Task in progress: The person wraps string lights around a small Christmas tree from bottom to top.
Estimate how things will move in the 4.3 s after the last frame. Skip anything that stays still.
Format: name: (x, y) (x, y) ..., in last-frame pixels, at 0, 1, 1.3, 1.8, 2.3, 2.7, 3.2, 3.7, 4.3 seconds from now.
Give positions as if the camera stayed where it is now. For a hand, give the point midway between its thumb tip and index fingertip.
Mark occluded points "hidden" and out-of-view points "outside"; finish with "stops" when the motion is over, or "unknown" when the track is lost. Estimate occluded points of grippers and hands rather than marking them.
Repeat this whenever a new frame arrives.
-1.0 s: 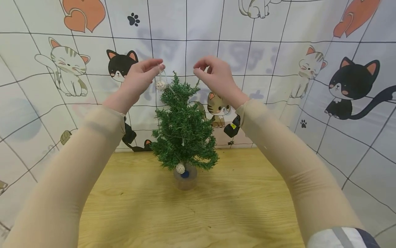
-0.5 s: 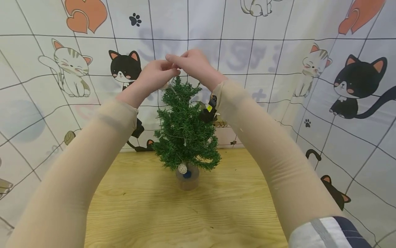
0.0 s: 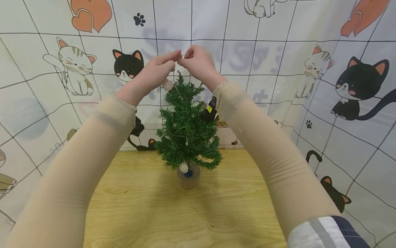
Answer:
left hand: (179, 57) (166, 74) (163, 85) (169, 100) (173, 111) (175, 114) (180, 119) (180, 120) (160, 112)
right hand: (184, 62) (211, 83) (212, 89) (202, 102) (199, 104) (199, 108) (202, 108) (200, 107) (221, 120)

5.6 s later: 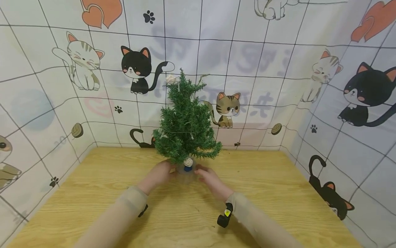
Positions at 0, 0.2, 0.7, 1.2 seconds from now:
right hand: (198, 168) (198, 165) (196, 161) (197, 159)

